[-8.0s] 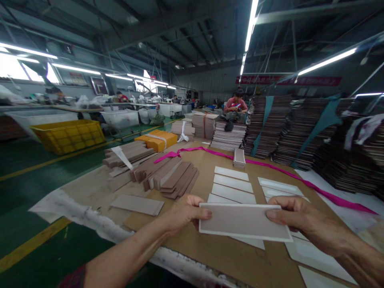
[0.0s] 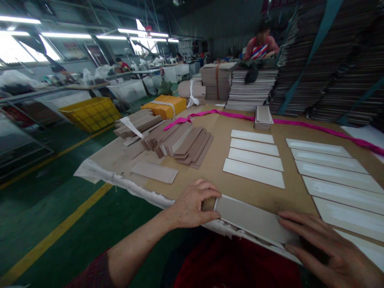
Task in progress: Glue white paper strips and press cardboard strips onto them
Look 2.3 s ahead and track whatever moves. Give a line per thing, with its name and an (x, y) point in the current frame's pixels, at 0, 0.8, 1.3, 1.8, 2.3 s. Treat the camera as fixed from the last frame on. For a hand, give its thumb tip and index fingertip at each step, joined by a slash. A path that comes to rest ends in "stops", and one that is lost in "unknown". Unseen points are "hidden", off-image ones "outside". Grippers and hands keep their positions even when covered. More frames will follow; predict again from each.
left hand: (222, 219)/(223, 199) (219, 214)/(223, 198) (219, 213)/(223, 199) (218, 212)/(224, 199) (230, 228)/(239, 210)
right hand: (288, 245)/(278, 222) (288, 244)/(276, 220) (289, 247)/(276, 222) (282, 252)/(276, 224) (289, 254)/(280, 222)

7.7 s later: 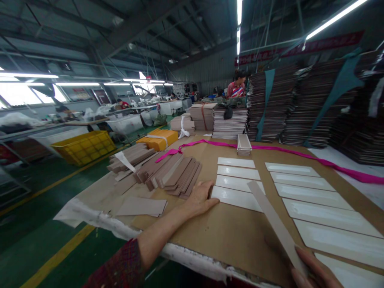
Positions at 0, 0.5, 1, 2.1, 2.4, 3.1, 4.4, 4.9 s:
white paper strip: (238, 198) (237, 208) (235, 245) (236, 244) (235, 243) (235, 241) (230, 239) (233, 238)
grey-brown cardboard strip: hidden hidden (259, 237) (237, 242) (236, 241) (234, 240) (230, 238) (233, 237)
left hand: (218, 201)/(218, 186) (211, 214)/(213, 190) (202, 240)/(207, 209) (204, 238)/(209, 220) (204, 238)/(210, 221) (204, 234)/(209, 221) (203, 235)/(209, 221) (206, 244)/(216, 223)

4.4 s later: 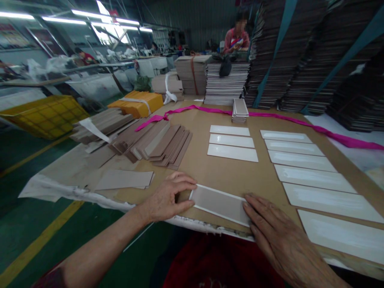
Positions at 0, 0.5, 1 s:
left hand: (193, 203)/(200, 190) (197, 211)/(206, 192) (202, 219)/(213, 201)
right hand: (255, 226)/(243, 207) (245, 232)/(242, 206) (253, 238)/(248, 211)

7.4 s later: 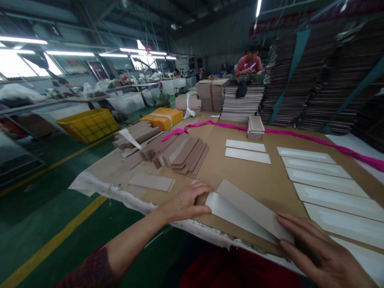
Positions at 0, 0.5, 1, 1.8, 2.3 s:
grey-brown cardboard strip: (254, 210) (241, 215) (241, 215) (238, 214) (236, 213)
right hand: (282, 244)/(277, 220) (270, 237)/(261, 217) (268, 235)/(260, 215) (270, 235)/(257, 215) (270, 236)/(257, 217)

